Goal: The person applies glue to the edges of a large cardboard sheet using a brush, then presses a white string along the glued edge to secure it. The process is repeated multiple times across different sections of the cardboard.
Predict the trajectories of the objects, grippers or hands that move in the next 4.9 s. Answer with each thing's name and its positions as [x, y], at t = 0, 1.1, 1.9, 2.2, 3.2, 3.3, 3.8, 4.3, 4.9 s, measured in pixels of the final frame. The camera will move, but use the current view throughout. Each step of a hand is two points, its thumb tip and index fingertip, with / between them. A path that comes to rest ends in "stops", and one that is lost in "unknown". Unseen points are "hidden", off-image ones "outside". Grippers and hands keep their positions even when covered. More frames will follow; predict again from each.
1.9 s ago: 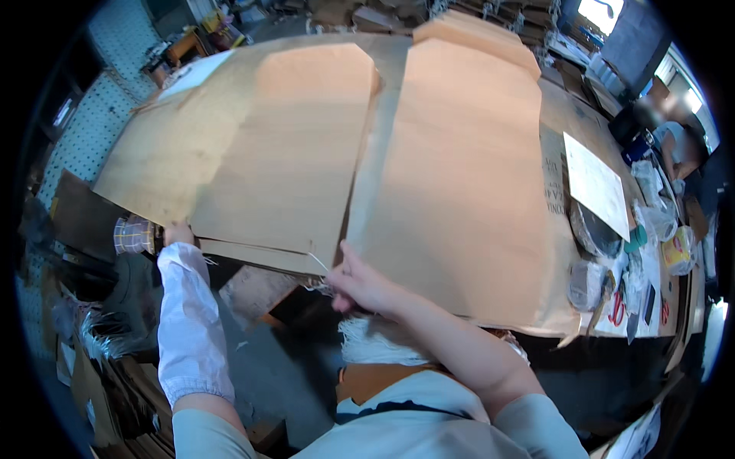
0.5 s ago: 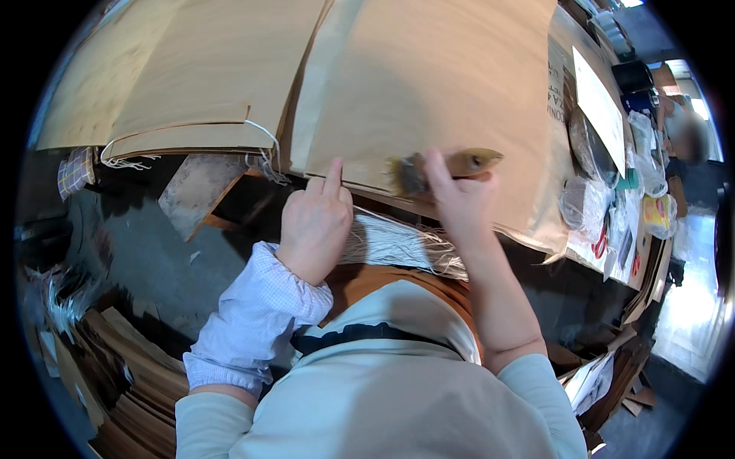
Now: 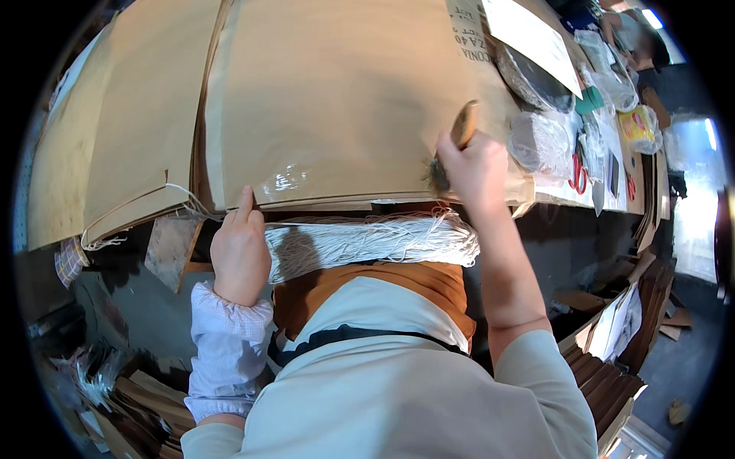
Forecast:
wooden-handled glue brush: [454, 143] [562, 155] [562, 155] [562, 155] [562, 155] [562, 155] [562, 155] [562, 155] [581, 135]
brown cardboard sheet: [335, 86] [335, 86] [338, 82] [334, 83] [336, 81] [339, 80] [343, 48] [163, 89] [148, 106]
white string: hidden [355, 171] [366, 176] [362, 174] [344, 178] [347, 177] [250, 189] [175, 205] [166, 180]
left hand: [252, 234]/[254, 226] [236, 191]/[234, 188] [256, 203]/[271, 184] [258, 201]/[268, 184] [330, 223]/[290, 159] [298, 210]/[252, 161] [239, 185]/[208, 170] [90, 222]/[99, 235] [113, 207]/[102, 199]
right hand: [444, 134]/[453, 148] [462, 173]/[462, 173] [460, 188]/[476, 180] [448, 183]/[468, 183] [352, 206]/[374, 149] [404, 188]/[439, 144] [487, 177]/[492, 150] [258, 158]/[244, 131] [518, 169]/[507, 154]

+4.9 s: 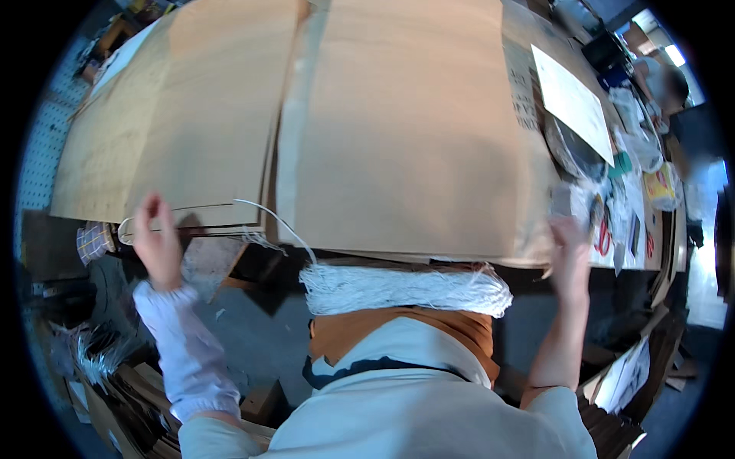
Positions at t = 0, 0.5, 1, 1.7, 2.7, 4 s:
wooden-handled glue brush: [611, 208] [626, 194] [610, 173] [421, 250] [509, 228] [590, 232]
left hand: [167, 205]/[155, 193] [317, 251]/[299, 191] [360, 300]/[363, 292] [312, 290]/[312, 284] [313, 272]/[315, 266] [280, 267]/[282, 263]
right hand: [555, 239]/[548, 225] [627, 197]/[628, 196] [615, 164]/[614, 175] [410, 254]/[412, 236] [505, 219]/[507, 220] [507, 287]/[503, 280]

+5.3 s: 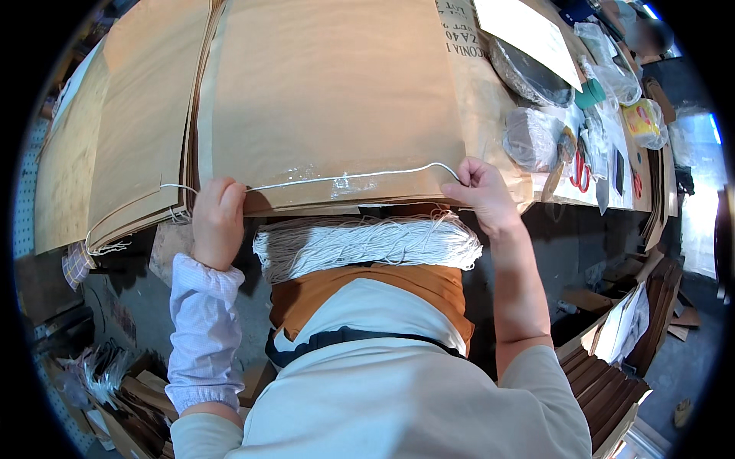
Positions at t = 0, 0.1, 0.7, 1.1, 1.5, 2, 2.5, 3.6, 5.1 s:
wooden-handled glue brush: [559, 161] [559, 161] [559, 161] [559, 161] [559, 161] [559, 161] [559, 161] [318, 186] [557, 157]
brown cardboard sheet: [333, 86] [326, 85] [326, 83] [330, 82] [328, 48] [152, 100] [147, 123] [140, 113] [140, 113]
white string: [345, 177] [345, 177] [419, 178] [469, 181] [387, 171] [275, 167] [161, 200] stops
left hand: [238, 197]/[242, 181] [239, 203]/[249, 181] [249, 181]/[241, 176] [295, 211]/[252, 163] [238, 193]/[216, 166] [110, 231]/[118, 236] [97, 246]/[94, 249] [297, 279]/[298, 276] [219, 310]/[218, 312]
right hand: [446, 189]/[462, 185] [440, 180]/[458, 179] [424, 161]/[431, 155] [398, 190]/[440, 144] [461, 175]/[471, 150] [300, 156]/[296, 135] [329, 253]/[308, 227] [312, 177]/[314, 175] [383, 301]/[367, 291]

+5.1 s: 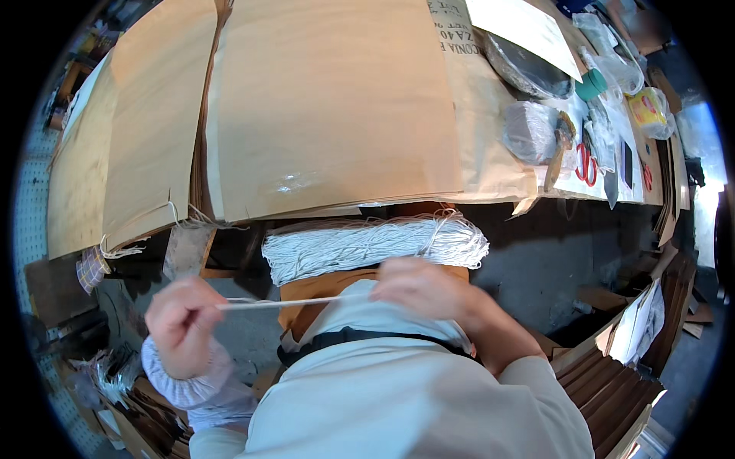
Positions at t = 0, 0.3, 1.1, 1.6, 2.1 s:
white string: [293, 302] [345, 195] [359, 180] [402, 174] [444, 169]
left hand: [219, 303]/[218, 305] [216, 215]/[216, 212] [255, 218]/[271, 195] [256, 187]/[248, 184] [281, 210]/[237, 175]
right hand: [384, 299]/[368, 290] [486, 190]/[481, 184] [445, 165]/[454, 165] [427, 157]/[434, 153] [429, 175]/[470, 142]

